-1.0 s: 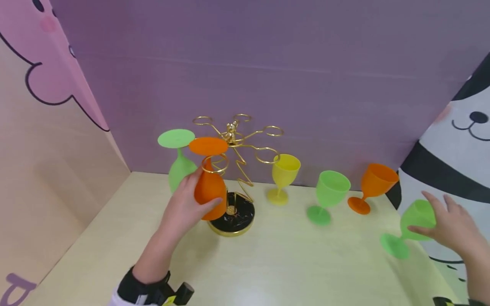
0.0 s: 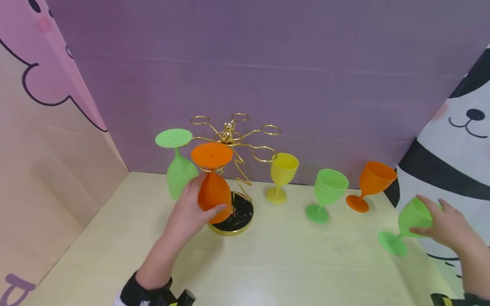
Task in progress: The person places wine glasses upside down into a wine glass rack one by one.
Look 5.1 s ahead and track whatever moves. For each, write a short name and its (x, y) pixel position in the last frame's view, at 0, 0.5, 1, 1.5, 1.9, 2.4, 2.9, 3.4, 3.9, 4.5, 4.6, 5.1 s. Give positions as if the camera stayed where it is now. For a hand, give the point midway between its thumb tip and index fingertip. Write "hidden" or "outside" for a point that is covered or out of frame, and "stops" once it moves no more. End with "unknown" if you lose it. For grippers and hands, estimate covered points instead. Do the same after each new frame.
left hand: (218, 187) (217, 189) (221, 194) (223, 198) (222, 199) (220, 199) (219, 199) (216, 199) (199, 192) (181, 149) (185, 141) (216, 121)

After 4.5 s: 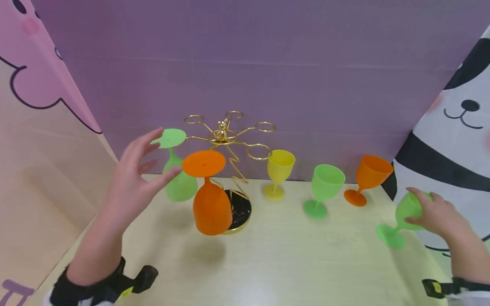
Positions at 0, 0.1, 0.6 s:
left hand: (174, 149) (177, 141) (209, 120)

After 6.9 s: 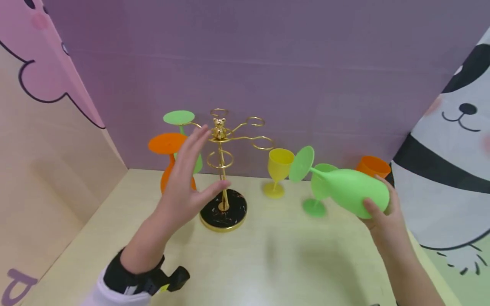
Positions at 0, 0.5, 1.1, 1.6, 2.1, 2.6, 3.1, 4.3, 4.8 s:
green plastic wine glass: (346, 186) (313, 200) (295, 215) (284, 223) (277, 231) (276, 231) (276, 232) (275, 232) (271, 229)
left hand: (223, 157) (225, 183) (247, 208) (259, 210) (274, 223) (281, 231) (281, 233) (279, 233) (275, 231)
right hand: (370, 187) (331, 202) (310, 214) (298, 222) (290, 227) (289, 227) stops

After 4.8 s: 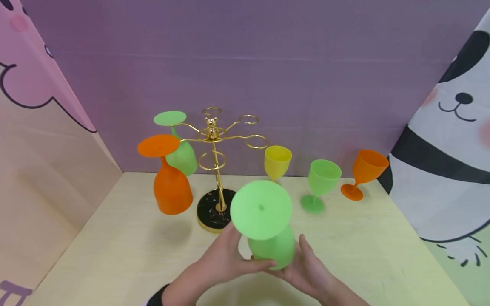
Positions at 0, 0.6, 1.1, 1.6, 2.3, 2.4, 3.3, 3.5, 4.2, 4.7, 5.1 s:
green plastic wine glass: (268, 230) (237, 208) (202, 188) (194, 187) (196, 187) (197, 187) (204, 183) (205, 183) (211, 186) (214, 187) (215, 191)
left hand: (271, 233) (242, 213) (209, 195) (200, 190) (200, 186) (201, 186) (208, 180) (210, 180) (215, 183) (219, 185) (223, 190)
right hand: (284, 230) (300, 215) (326, 196) (352, 177) (340, 167) (334, 166) (316, 173) (317, 176) stops

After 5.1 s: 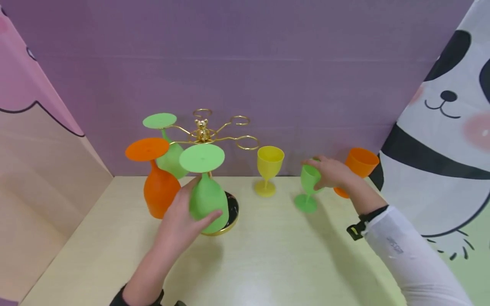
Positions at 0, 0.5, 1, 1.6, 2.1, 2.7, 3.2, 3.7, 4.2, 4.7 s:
left hand: (215, 192) (215, 196) (213, 196) (214, 199) (213, 200) (210, 200) (194, 196) (170, 172) (185, 106) (203, 90)

